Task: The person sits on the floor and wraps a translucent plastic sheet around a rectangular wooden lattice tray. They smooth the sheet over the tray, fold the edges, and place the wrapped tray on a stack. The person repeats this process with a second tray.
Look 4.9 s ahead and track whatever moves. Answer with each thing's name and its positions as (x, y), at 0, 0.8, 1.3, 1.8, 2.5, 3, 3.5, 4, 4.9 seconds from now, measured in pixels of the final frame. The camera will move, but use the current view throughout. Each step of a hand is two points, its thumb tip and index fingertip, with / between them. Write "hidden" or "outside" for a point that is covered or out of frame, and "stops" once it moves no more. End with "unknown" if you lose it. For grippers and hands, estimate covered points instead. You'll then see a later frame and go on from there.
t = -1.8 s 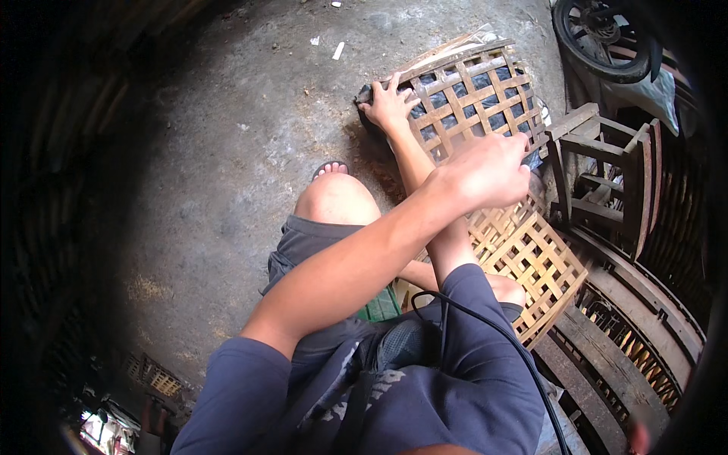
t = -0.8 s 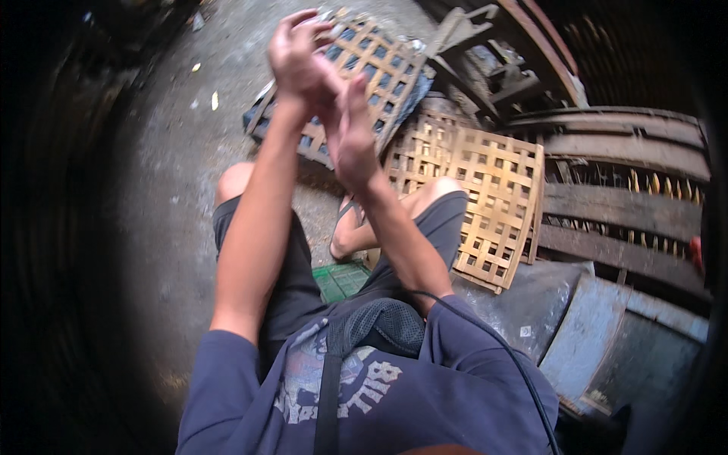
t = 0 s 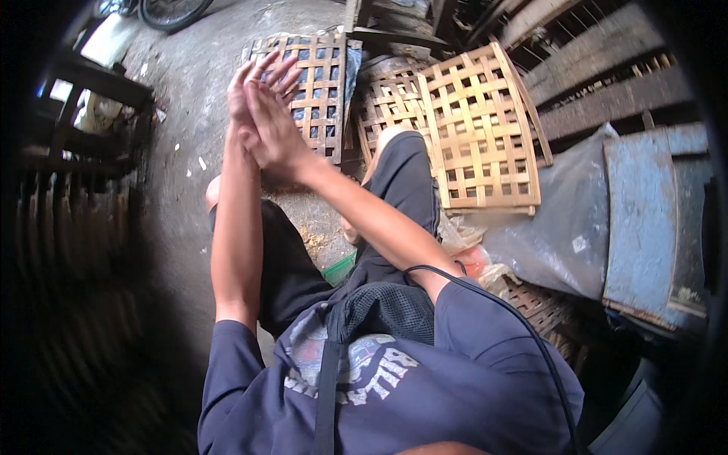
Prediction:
translucent plastic sheet: (460, 234) (460, 234) (460, 234) (460, 234) (460, 234) (460, 234) (460, 234) (460, 234) (465, 214)
left hand: (251, 63)/(278, 53) (277, 35)/(296, 30) (272, 78)/(310, 89) (290, 129)/(299, 122) unknown
right hand: (248, 128)/(253, 89) (302, 125)/(276, 143) (279, 136)/(293, 89) (425, 93)/(380, 35) (406, 146)/(414, 145) (420, 233)/(423, 231) (430, 227)/(429, 225) (467, 267)/(470, 260) (481, 219)/(482, 221)

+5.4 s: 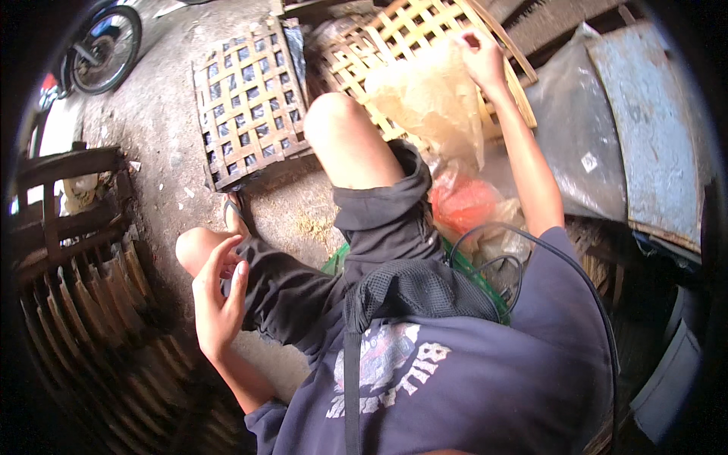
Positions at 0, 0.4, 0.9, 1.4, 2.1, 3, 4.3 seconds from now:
translucent plastic sheet: (432, 100) (270, 50) (192, 139) (193, 137) (204, 161) (202, 169) (203, 182)
left hand: (243, 262)/(239, 241) (173, 197)/(172, 178) (163, 175)/(140, 182) (114, 194)/(89, 217) (169, 126)/(179, 132) (157, 135)/(164, 135) (155, 143)/(157, 137)
right hand: (458, 36)/(461, 34) (239, 13)/outside (181, 64)/(184, 61) (212, 58)/(217, 59) (183, 134)/(187, 132) (206, 159)/(205, 149) (192, 158)/(192, 142)

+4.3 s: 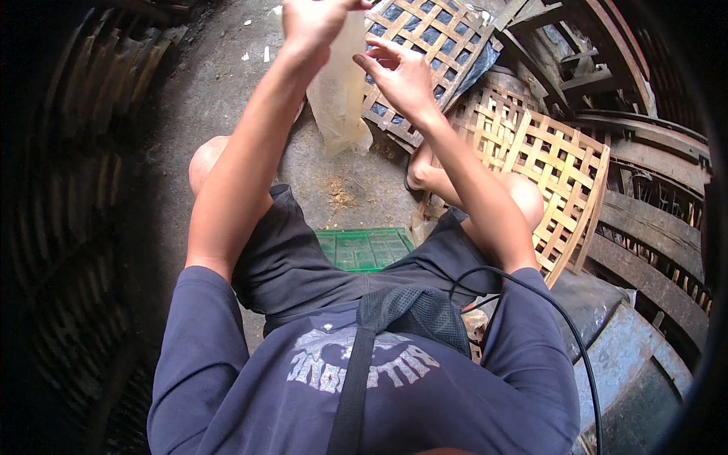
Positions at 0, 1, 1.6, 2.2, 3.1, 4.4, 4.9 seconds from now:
translucent plastic sheet: (339, 89) (362, 81) (370, 99) (372, 86) (369, 84) (418, 40) (380, 19)
left hand: (349, 2)/outside (395, 20)/(386, 32) (376, 19)/(373, 25) outside/(380, 2) outside (428, 27)/outside outside
right hand: (356, 58)/(366, 42) (401, 53)/(391, 46) (381, 43)/(390, 44) (400, 119)/(403, 111) (373, 99)/(376, 98) (448, 41)/(447, 34) (432, 69)/(437, 66)

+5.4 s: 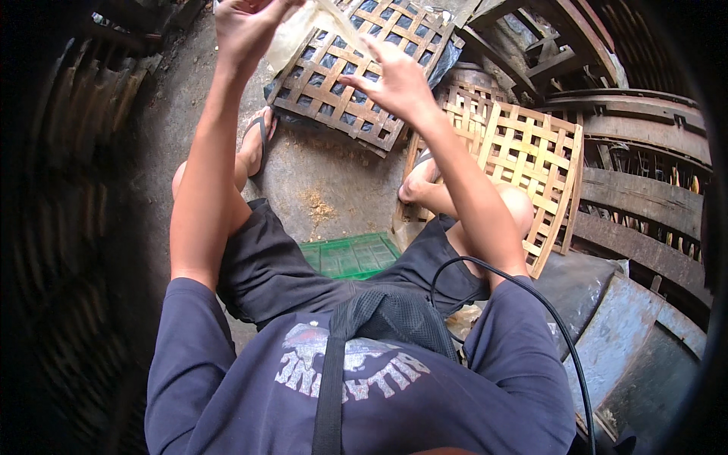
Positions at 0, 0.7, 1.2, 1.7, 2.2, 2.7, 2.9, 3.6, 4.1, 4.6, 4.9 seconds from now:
translucent plastic sheet: (313, 25) (326, 12) (379, 23) (365, 44) (341, 30) (351, 49) (324, 25) (350, 35) (377, 48) (386, 55) (385, 57)
left hand: outside outside outside (366, 31)/(370, 27) (283, 3)/(286, 0) (193, 5)/(197, 1) (194, 14)/(198, 12) (306, 91)/(301, 88) (353, 135)/(350, 125) (366, 149)/(367, 127) (352, 132)/(350, 108)
right hand: (346, 77)/(365, 36) (444, 18)/(449, 12) (487, 19)/(486, 10) (379, 58)/(389, 47) (399, 77)/(408, 52) (391, 103)/(389, 99) (398, 98)/(401, 86) (379, 111)/(382, 88) (365, 145)/(373, 128) (356, 137)/(365, 119) (347, 143)/(354, 126)

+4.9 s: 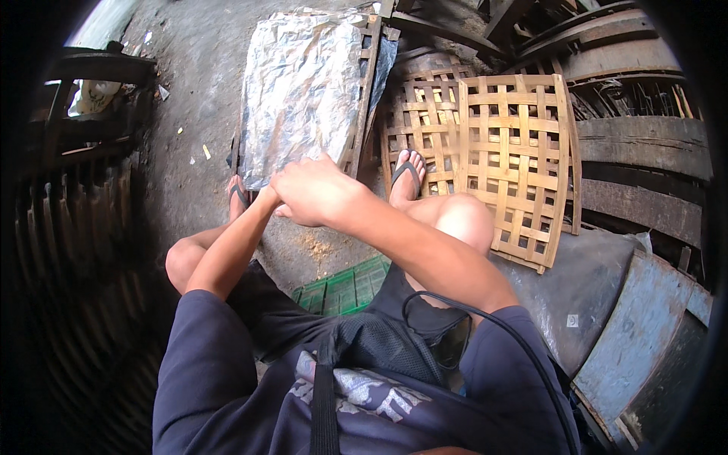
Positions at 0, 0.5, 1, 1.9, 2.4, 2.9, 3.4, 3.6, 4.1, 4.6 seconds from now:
left hand: (314, 175)/(305, 151) (331, 139)/(317, 119) (344, 105)/(328, 88) (352, 103)/(340, 97) (346, 101)/(335, 94) (338, 99)/(332, 96) (337, 98)/(330, 96) (343, 99)/(331, 95) (346, 101)/(336, 94) (344, 96)/(340, 93)
right hand: (281, 215)/(287, 191) (261, 215)/(263, 197) (262, 173)/(261, 155) (284, 158)/(283, 144) (288, 154)/(291, 135) (290, 155)/(292, 134) (289, 145)/(286, 132) stops

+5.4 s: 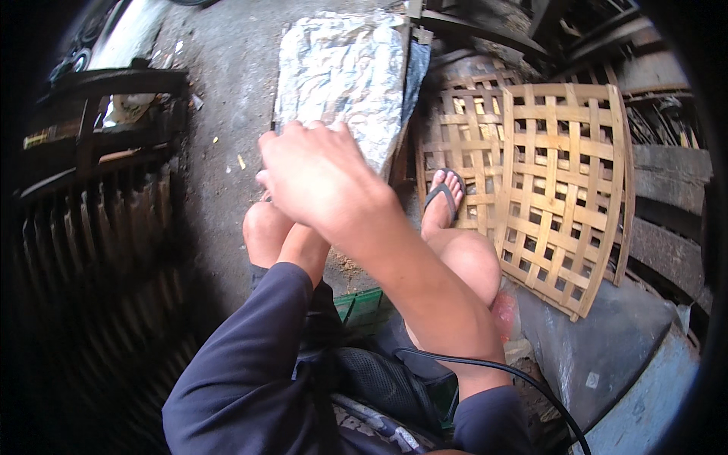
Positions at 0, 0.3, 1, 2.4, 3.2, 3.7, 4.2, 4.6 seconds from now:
translucent plastic sheet: (341, 89) (332, 108) (332, 114) (331, 127) (341, 159) stops
light yellow bamboo lattice tray: (560, 191) (560, 191) (560, 191) (560, 191) (560, 191) (560, 191) (557, 193) (539, 198)
left hand: (339, 140)/(311, 136) (334, 143)/(303, 142) (310, 146)/(285, 151) (373, 180)/(352, 150) (239, 101)/(246, 85) (267, 119)/(275, 94) (287, 123)/(293, 99) (294, 131)/(297, 104)
right hand: (272, 172)/(288, 160) (312, 135)/(327, 124) (324, 134)/(335, 113) (336, 126)/(343, 113) (312, 139)/(311, 121) (477, 168)/(480, 145) (589, 268)/(607, 269) (551, 262)/(568, 261)

